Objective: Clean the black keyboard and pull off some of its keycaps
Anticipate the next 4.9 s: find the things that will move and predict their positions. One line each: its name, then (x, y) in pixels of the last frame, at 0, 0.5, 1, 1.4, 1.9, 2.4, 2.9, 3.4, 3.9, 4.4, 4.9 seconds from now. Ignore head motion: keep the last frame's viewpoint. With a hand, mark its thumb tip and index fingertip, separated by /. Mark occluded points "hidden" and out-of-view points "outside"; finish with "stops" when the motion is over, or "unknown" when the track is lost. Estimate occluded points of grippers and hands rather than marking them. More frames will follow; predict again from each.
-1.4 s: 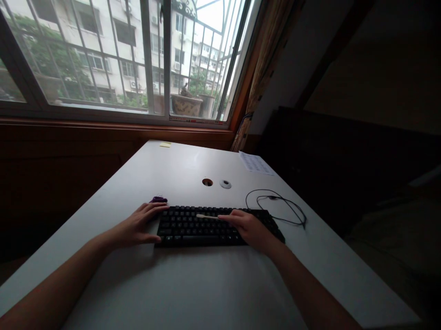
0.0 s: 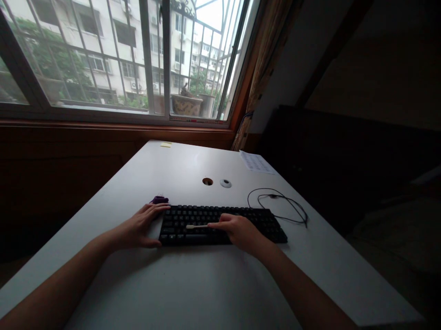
pale toothbrush: (207, 225) (237, 227) (282, 228) (286, 223) (291, 229) (300, 228) (206, 230) (188, 232) (209, 231) (236, 233) (274, 233)
right hand: (228, 229)/(208, 225) (259, 231)/(238, 226) (304, 233)/(285, 227) (306, 231)/(290, 225) (310, 234)/(293, 230) (321, 238)/(303, 229) (226, 235)/(209, 230) (209, 234)/(191, 232) (227, 232)/(210, 232) (259, 237)/(237, 233) (297, 238)/(276, 233)

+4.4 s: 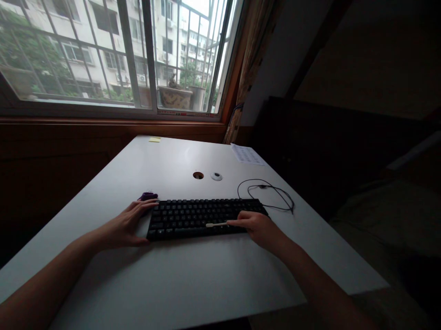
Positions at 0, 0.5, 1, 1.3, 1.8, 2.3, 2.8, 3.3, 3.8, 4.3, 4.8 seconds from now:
pale toothbrush: (226, 224) (262, 221) (272, 219) (287, 221) (283, 219) (185, 234) (185, 235) (248, 234) (301, 231) (240, 221) (174, 226)
right hand: (247, 226)/(227, 224) (283, 224)/(264, 221) (291, 222)/(274, 219) (306, 226)/(289, 222) (301, 229)/(286, 220) (208, 235)/(188, 232) (206, 238)/(187, 234) (271, 245)/(250, 233) (321, 247)/(304, 233) (256, 230)/(243, 221) (197, 228)/(177, 226)

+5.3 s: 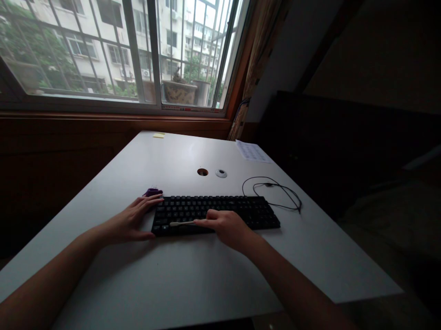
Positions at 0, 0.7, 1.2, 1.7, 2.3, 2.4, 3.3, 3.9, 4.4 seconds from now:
pale toothbrush: (192, 223) (234, 221) (258, 221) (262, 219) (279, 219) (283, 219) (277, 221) (288, 221) (298, 219)
right hand: (214, 223)/(194, 223) (257, 224)/(235, 222) (278, 224)/(259, 221) (282, 223)/(263, 219) (296, 222)/(283, 218) (298, 222)/(286, 219) (289, 227)/(277, 220) (302, 225)/(292, 221) (311, 224)/(304, 223)

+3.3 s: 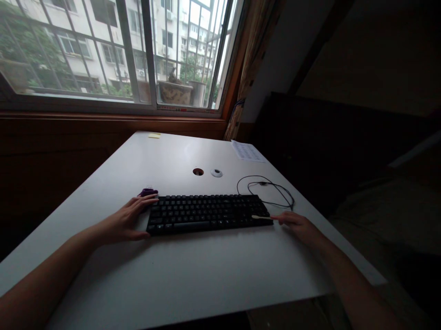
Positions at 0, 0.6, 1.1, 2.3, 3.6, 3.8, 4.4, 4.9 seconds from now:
pale toothbrush: (270, 218) (281, 218) (290, 216) (199, 220) (244, 217) (249, 215) (176, 231) (228, 227)
right hand: (282, 223)/(271, 218) (294, 221)/(285, 218) (303, 220)/(296, 220) (218, 220)/(201, 219) (266, 219)/(247, 216) (269, 219)/(250, 214) (199, 234)/(179, 230) (246, 232)/(230, 226)

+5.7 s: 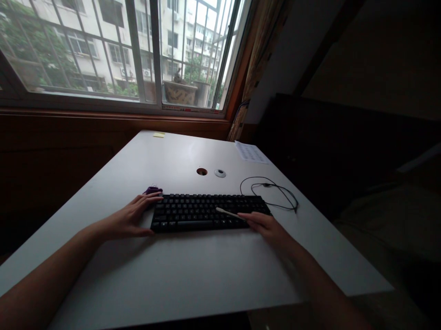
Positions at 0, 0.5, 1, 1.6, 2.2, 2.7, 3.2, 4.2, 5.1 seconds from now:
pale toothbrush: (236, 215) (176, 213) (201, 213) (237, 212) (265, 207) (275, 212) (289, 209) (185, 206) (241, 206)
right hand: (248, 222)/(238, 215) (197, 215)/(180, 212) (223, 214)/(203, 212) (258, 214)/(240, 211) (285, 214)/(267, 208) (293, 218)/(277, 212) (307, 217)/(292, 210) (206, 207)/(187, 205) (258, 207)/(242, 205)

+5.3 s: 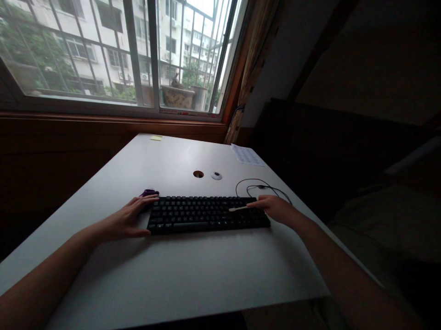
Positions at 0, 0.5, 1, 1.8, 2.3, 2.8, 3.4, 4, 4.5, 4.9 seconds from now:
pale toothbrush: (246, 207) (263, 208) (274, 207) (190, 202) (182, 204) (213, 204) (255, 204) (280, 203) (243, 203) (184, 198)
right hand: (260, 208)/(247, 206) (282, 210)/(265, 206) (291, 209)/(277, 207) (203, 207)/(192, 203) (203, 206)/(184, 203) (233, 206)/(214, 203) (273, 207)/(256, 203) (297, 207)/(281, 203) (256, 206)/(244, 202) (200, 202)/(185, 198)

